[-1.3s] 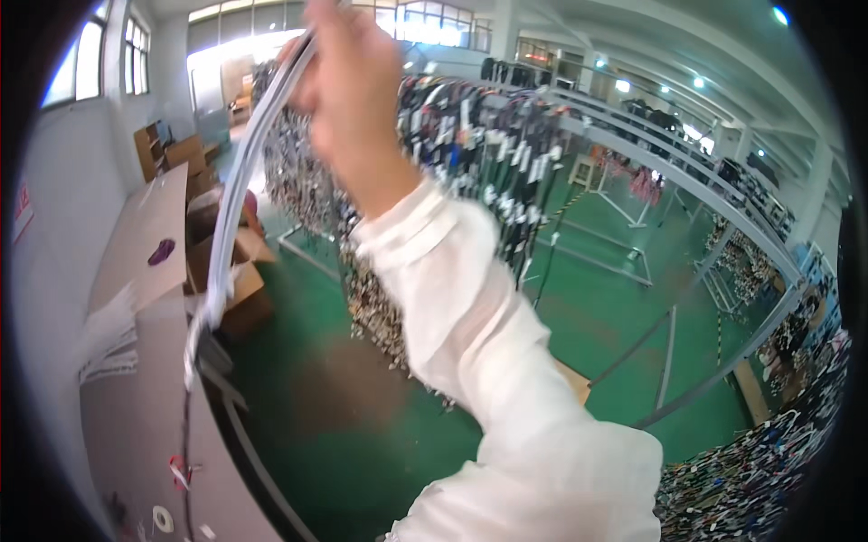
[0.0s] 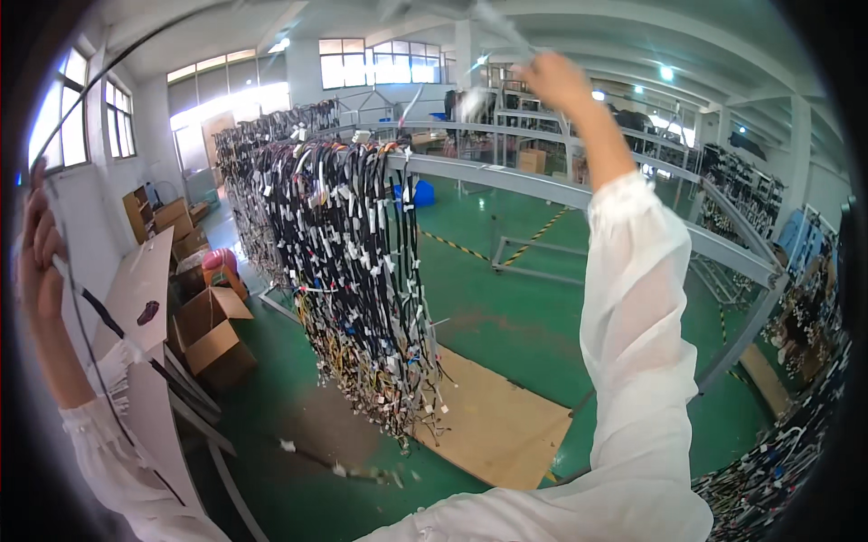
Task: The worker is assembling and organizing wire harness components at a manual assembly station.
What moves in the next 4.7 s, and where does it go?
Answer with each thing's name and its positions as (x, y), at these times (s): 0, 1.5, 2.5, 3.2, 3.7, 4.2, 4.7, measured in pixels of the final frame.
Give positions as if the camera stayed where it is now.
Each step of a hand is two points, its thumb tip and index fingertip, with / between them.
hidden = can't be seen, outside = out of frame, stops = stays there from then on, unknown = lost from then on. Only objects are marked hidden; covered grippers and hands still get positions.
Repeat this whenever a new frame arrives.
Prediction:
left hand: (34, 206)/(44, 175) (304, 526)/(302, 521) unknown
right hand: (508, 84)/(523, 86) (381, 306)/(380, 291) unknown

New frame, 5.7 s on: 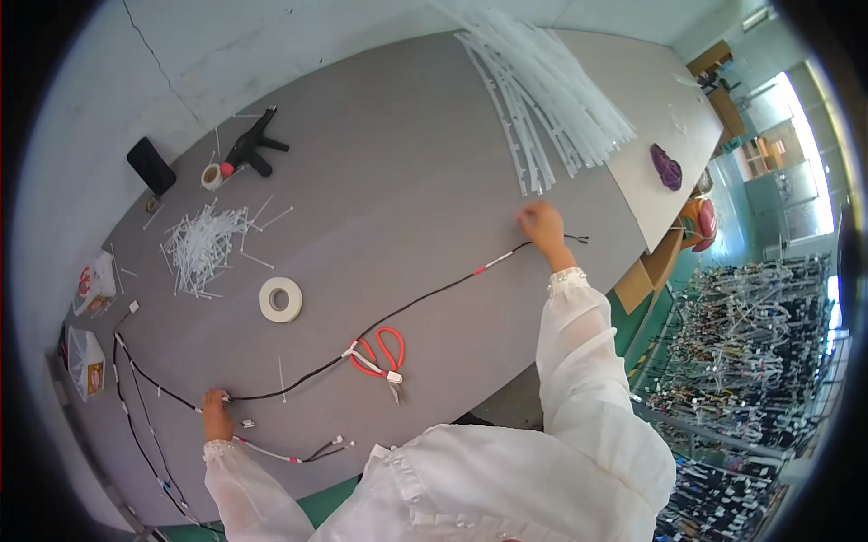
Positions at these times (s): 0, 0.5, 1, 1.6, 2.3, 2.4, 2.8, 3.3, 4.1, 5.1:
branched black and white wire harness: (226, 398) (209, 411) (209, 411) (209, 411) (209, 411) (209, 411) (213, 424) (196, 450) (207, 431) (214, 432)
red-handled scissors: (384, 363) (384, 363) (386, 358) (383, 416) (350, 191) stops
long translucent plastic strip: hidden (485, 114) (425, 205) (385, 215) (433, 171) (334, 320) (374, 395) (362, 404) (353, 404) (362, 399)
left hand: (223, 411)/(226, 398) (289, 399)/(278, 383) (385, 383)/(392, 375) (385, 410)/(406, 385) (317, 290)/(312, 263) (274, 350)/(268, 328) (241, 388)/(233, 383) (249, 407)/(243, 404) (269, 411)/(270, 404) (273, 405)/(266, 403)
right hand: (515, 213)/(521, 212) (513, 162)/(510, 154) (458, 287)/(453, 282) (450, 294)/(446, 282) (493, 318)/(491, 300) (485, 360)/(479, 344) (479, 384)/(469, 377) (383, 378)/(353, 363) (365, 405)/(349, 404) (317, 416)/(295, 413)

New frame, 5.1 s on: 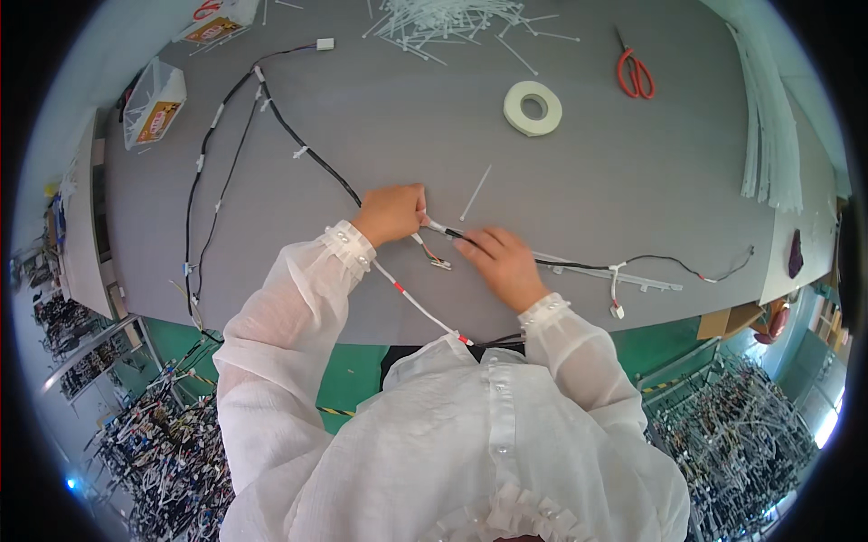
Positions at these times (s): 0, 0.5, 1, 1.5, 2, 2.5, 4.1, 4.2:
branched black and white wire harness: (372, 215) (362, 213) (373, 218) (399, 224) (382, 217) (385, 220) (442, 224) (439, 224)
long translucent plastic strip: (556, 263) (552, 259) (559, 261) (565, 264) (577, 267) (558, 266) (595, 267) (595, 267)
left hand: (423, 218)/(414, 211) (425, 219)/(412, 210) (465, 242)/(470, 221) (487, 237)/(505, 218) (483, 237)/(503, 214) (490, 237)/(510, 222) (572, 266)/(594, 267) (573, 266)/(595, 267)
right hand: (486, 256)/(467, 239) (467, 245)/(448, 233) (574, 261)/(573, 242) (568, 264)/(563, 250) (515, 262)/(510, 248) (564, 273)/(564, 260) (598, 274)/(595, 279) (597, 273)/(593, 278)

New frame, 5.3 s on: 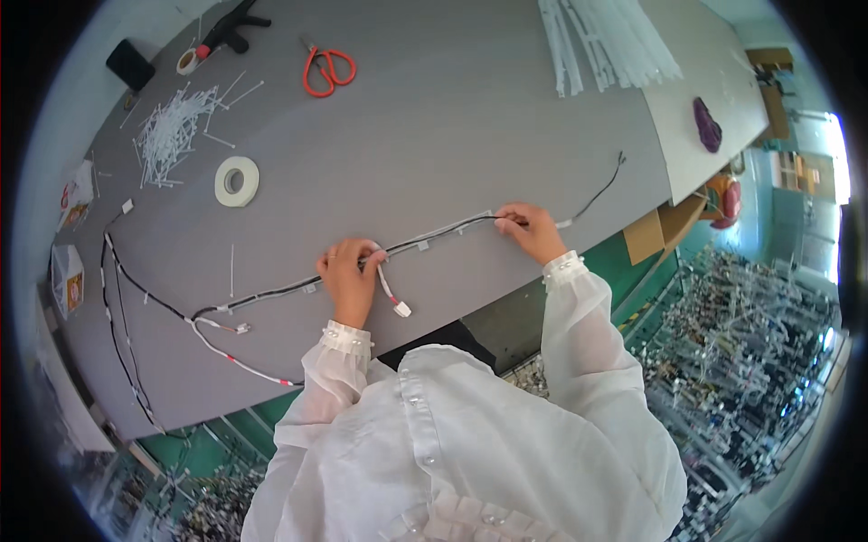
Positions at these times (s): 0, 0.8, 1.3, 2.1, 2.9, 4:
long translucent plastic strip: (382, 253) (354, 269) (345, 275) (315, 280) (309, 286) (292, 280)
left hand: (383, 255)/(371, 251) (395, 252)/(387, 241) (416, 250)/(415, 248) (298, 286)/(302, 272) (271, 304)/(271, 292) (229, 306)/(234, 294)
right hand: (498, 226)/(499, 221) (452, 251)/(449, 221) (426, 242)/(432, 235) (320, 293)/(313, 269) (319, 286)/(321, 276) (242, 274)/(238, 267)

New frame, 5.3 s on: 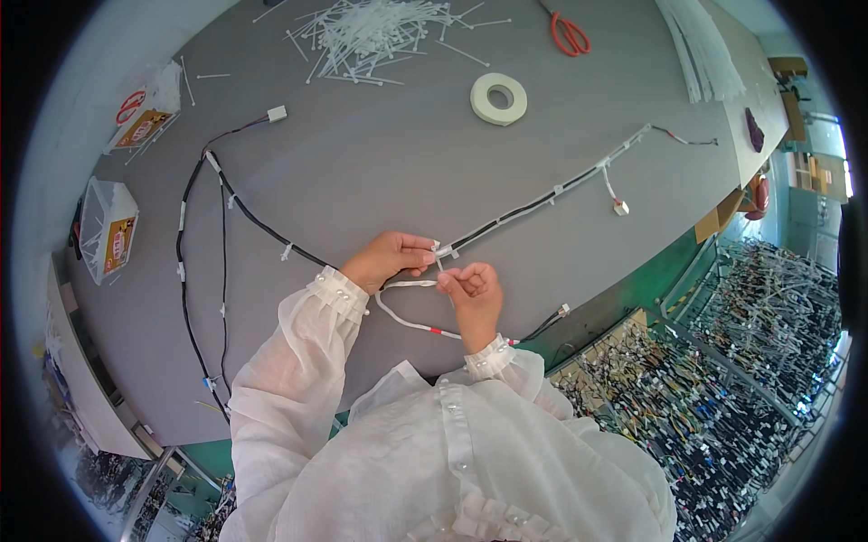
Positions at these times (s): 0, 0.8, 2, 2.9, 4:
branched black and white wire harness: (355, 274) (357, 280) (358, 291) (356, 290) (380, 280)
long translucent plastic strip: (553, 194) (550, 199) (550, 206) (584, 230) (556, 232)
small white cable tie: (439, 263) (436, 263) (423, 261) (419, 266) (427, 255)
left hand: (431, 255)/(436, 249) (433, 255)/(438, 254) (429, 265)/(431, 263) (421, 264)/(425, 262) (561, 291)/(563, 292)
right hand: (445, 275)/(463, 273) (447, 274)/(440, 265) (430, 259)/(427, 256) (433, 263)/(428, 257) (594, 310)/(589, 301)

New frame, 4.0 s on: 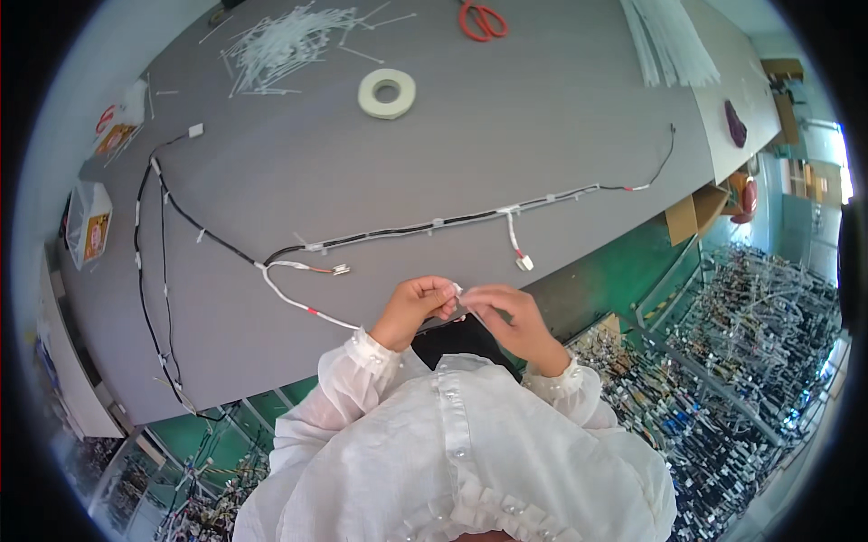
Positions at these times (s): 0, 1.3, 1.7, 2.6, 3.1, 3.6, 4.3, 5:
branched black and white wire harness: (263, 267) (293, 265) (281, 267) (268, 265) (268, 264) (261, 271) (256, 282) (267, 271)
long translucent plastic strip: (445, 224) (476, 219) (482, 222) (486, 223) (486, 227) (473, 236) (464, 236) (439, 233)
small white cable tie: (306, 245) hidden hidden (307, 247) (305, 246) (301, 253) (296, 262) (309, 255)
small white cable tie: (468, 306) (492, 224) (496, 231) (505, 222) (507, 217) (501, 228) stops
left hand: (448, 286)/(454, 288) (484, 216)/(477, 207) (489, 222)/(486, 223) (495, 220)/(496, 218) (497, 225)/(500, 227) (492, 229)/(490, 235) (485, 229)/(485, 235) (283, 237)/(276, 210)
right hand: (480, 309)/(471, 297) (509, 238)/(503, 235) (505, 243)/(502, 236) (512, 224)/(510, 233) (520, 213)/(524, 210) (508, 224)/(507, 222) (502, 232)/(501, 233) (553, 214)/(549, 202)

